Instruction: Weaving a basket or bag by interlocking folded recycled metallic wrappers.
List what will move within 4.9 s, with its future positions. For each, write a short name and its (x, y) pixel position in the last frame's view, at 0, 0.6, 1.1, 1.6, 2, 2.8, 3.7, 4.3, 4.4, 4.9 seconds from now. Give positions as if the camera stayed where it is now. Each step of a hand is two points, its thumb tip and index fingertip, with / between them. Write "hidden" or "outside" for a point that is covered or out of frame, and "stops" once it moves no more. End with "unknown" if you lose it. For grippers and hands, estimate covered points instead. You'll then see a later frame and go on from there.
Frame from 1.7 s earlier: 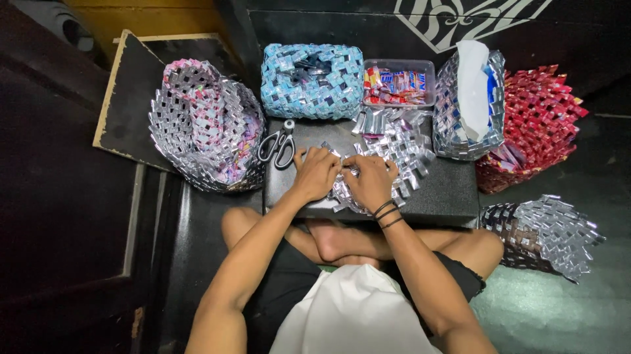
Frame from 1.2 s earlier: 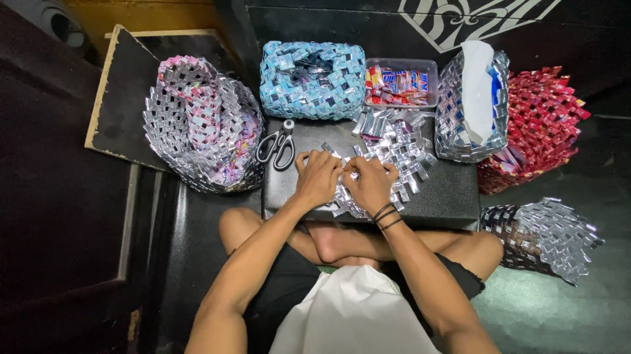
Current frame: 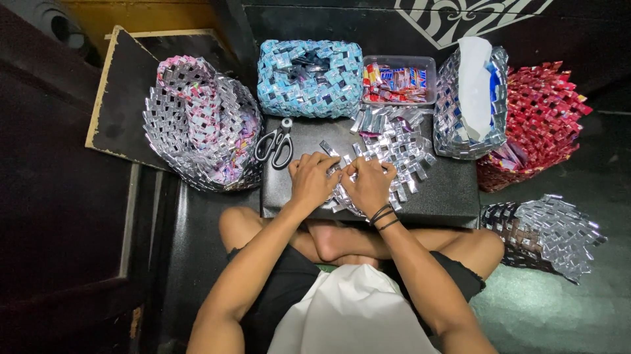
left hand: (339, 173)/(340, 162) (338, 172)/(340, 171) (333, 172)/(334, 167) (335, 169)/(337, 168) (336, 170)/(337, 171) (330, 165)/(318, 158) (325, 151)/(326, 148) (326, 146)/(326, 147) (327, 148)/(330, 147) (325, 152)/(334, 148)

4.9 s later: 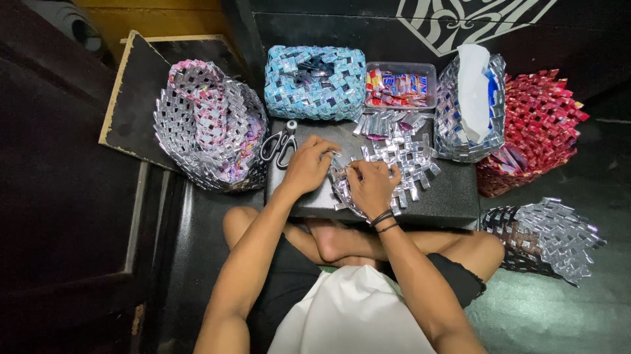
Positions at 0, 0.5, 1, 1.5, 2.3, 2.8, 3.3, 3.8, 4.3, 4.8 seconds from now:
folded silver wrapper strip: (331, 154) (323, 147) (329, 163) (327, 167) (326, 162) (331, 167) (336, 167) (344, 165) stops
left hand: (329, 155)/(337, 151) (326, 151)/(328, 143) (329, 163)/(330, 159) (325, 168)/(328, 165) (321, 167)/(320, 167) (324, 166)/(327, 165) (333, 173)/(332, 162) (337, 169)/(341, 165) (344, 164)/(347, 163) (343, 167)/(340, 159)

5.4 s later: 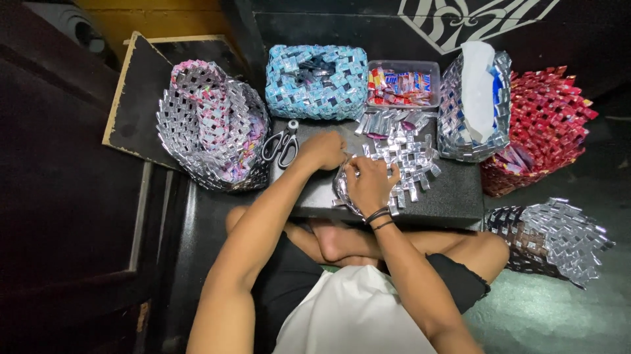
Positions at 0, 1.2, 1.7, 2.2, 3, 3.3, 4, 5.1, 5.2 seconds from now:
left hand: (341, 156)/(339, 153) (337, 167)/(342, 164) (339, 172)/(343, 166) (337, 170)/(343, 172) (344, 173)/(341, 152) (342, 169)/(343, 159) (345, 165)/(348, 161) (340, 160)/(352, 149) (344, 162)/(355, 153)

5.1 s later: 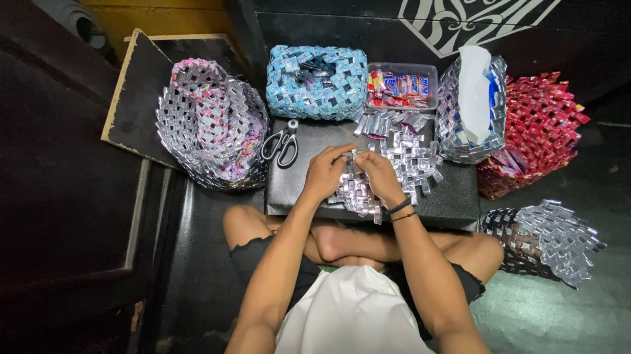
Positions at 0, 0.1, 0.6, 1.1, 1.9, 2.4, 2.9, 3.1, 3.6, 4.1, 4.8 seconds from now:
silver woven wrapper panel: (389, 177) (389, 177) (389, 175) (393, 180) (389, 184) (385, 192) (388, 185) stops
left hand: (344, 157)/(356, 147) (348, 159)/(358, 150) (348, 157)/(352, 148) (350, 169)/(351, 170) (347, 170)/(345, 159) (346, 172)/(347, 155) (348, 170)/(351, 167) stops
right hand: (357, 159)/(353, 164) (359, 159)/(356, 166) (356, 160)/(356, 155) (373, 154)/(371, 152) (359, 167)/(355, 163) (355, 169)/(356, 164) (354, 168)/(361, 167) (362, 158)/(366, 157) (362, 164)/(360, 163) stops

